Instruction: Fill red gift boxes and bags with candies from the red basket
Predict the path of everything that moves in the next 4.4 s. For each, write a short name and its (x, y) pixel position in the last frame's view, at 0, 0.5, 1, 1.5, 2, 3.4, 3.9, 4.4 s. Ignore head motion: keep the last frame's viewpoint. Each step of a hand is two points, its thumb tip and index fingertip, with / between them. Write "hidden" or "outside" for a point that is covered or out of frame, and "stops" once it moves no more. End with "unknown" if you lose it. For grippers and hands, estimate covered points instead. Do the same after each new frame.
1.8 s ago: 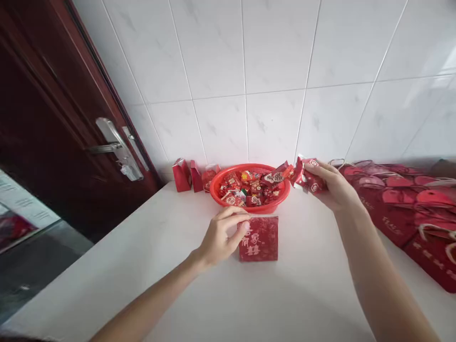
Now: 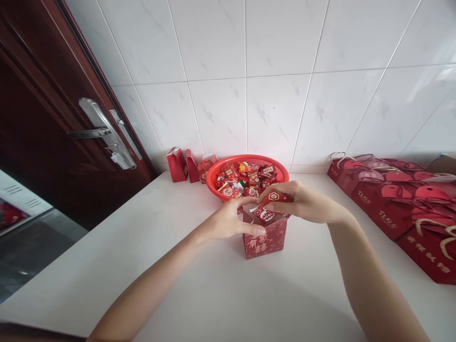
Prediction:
red patterned gift box: (264, 234) (264, 233) (264, 234) (263, 231) (264, 230) outside outside outside
handful of red wrapped candies: (269, 205) (279, 199) hidden hidden hidden hidden hidden hidden
left hand: (267, 233)/(268, 205) (267, 233)/(268, 206) (267, 232)/(267, 205) (261, 226)/(256, 189) (256, 209)/(259, 203) (278, 245)/(276, 249) (282, 253)/(278, 258) (279, 251)/(277, 258)
right hand: (265, 207)/(259, 209) (267, 193)/(268, 196) (264, 208)/(255, 209) (280, 210)/(270, 185) (281, 209)/(273, 214) unknown

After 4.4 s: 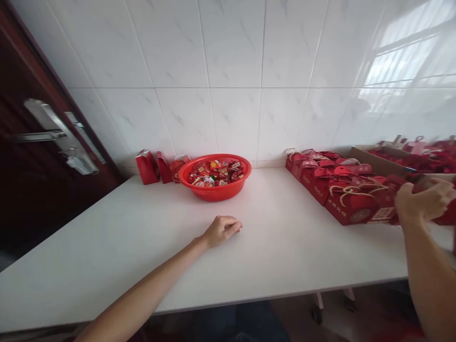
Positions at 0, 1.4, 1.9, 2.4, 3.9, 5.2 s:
red gift box with oval window: hidden hidden hidden (154, 222) (222, 215) (214, 205)

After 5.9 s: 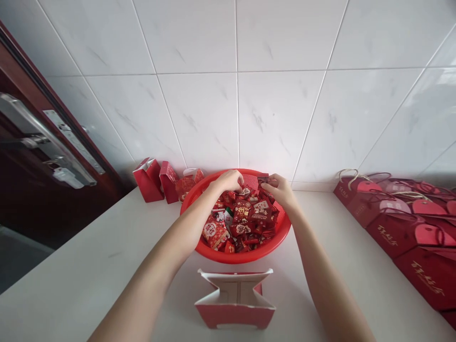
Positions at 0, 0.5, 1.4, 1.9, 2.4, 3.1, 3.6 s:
bunch of red candy packets: (264, 181) (263, 182) (262, 188) (269, 184) (269, 181) (273, 179) (272, 178)
right hand: (260, 184)/(266, 183) (260, 183)/(264, 183) (260, 179)/(265, 185) (266, 177)/(268, 181) (266, 174)/(267, 181) (271, 170)/(272, 178) (270, 170)/(271, 177)

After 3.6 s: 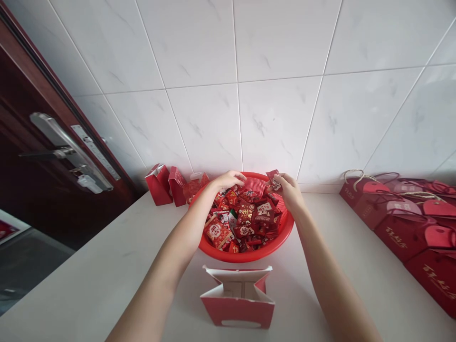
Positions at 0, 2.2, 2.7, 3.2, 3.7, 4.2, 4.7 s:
left hand: (243, 185)/(244, 182) (267, 205)/(272, 201) (262, 216)/(274, 208) (255, 191)/(251, 189) (240, 185)/(242, 176) (258, 198)/(256, 193) (261, 183)/(258, 170)

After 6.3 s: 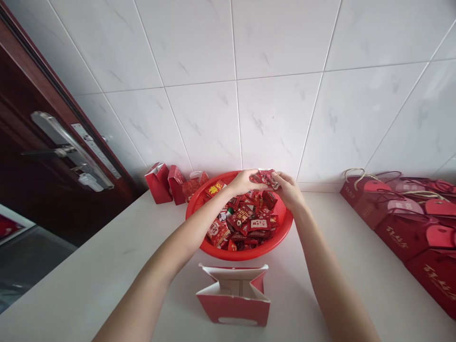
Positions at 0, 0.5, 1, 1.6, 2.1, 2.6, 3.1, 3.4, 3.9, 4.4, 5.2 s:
bunch of red candy packets: (266, 179) (273, 177) (278, 179) (277, 211) (296, 236) (287, 268) (285, 260) (285, 264) (284, 260) (287, 256) (281, 261)
red candy with white label: (259, 224) (262, 220) (267, 177) (229, 207) (221, 245) hidden hidden hidden hidden (223, 261) (220, 264)
left hand: (270, 189)/(268, 180) (264, 233)/(262, 228) (267, 177)/(272, 173) (238, 204)/(235, 178) (237, 212)/(242, 197) (238, 224)/(221, 252) (231, 210)/(226, 241) (233, 211)/(221, 241) (236, 214)/(219, 237) (236, 212)/(233, 236) (235, 213)/(233, 237)
right hand: (271, 172)/(272, 179) (276, 169)/(278, 177) (274, 168)/(277, 176) (261, 196)/(252, 189) (265, 218)/(255, 199) (267, 227)/(271, 250) (263, 220)/(276, 248) (260, 224)/(278, 253) (259, 223)/(279, 251) (261, 216)/(272, 242) (253, 225)/(275, 248)

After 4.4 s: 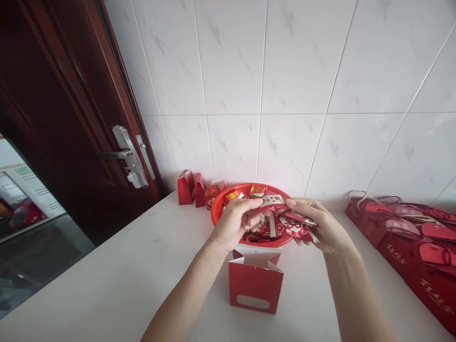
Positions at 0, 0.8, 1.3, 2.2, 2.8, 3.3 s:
bunch of red candy packets: (298, 227) (294, 230) (294, 231) (289, 234) (289, 234) (290, 225)
red candy with white label: (273, 202) (270, 205) (271, 206) (269, 212) (269, 213) (270, 201)
left hand: (264, 200)/(261, 217) (262, 202)/(259, 219) (264, 203)/(254, 217) (270, 206)/(256, 222) (269, 206)/(263, 220) (266, 199)/(268, 206)
right hand: (283, 200)/(287, 222) (278, 204)/(289, 226) (279, 206)/(289, 227) (275, 214)/(284, 229) (275, 212)/(281, 230) (277, 204)/(283, 219)

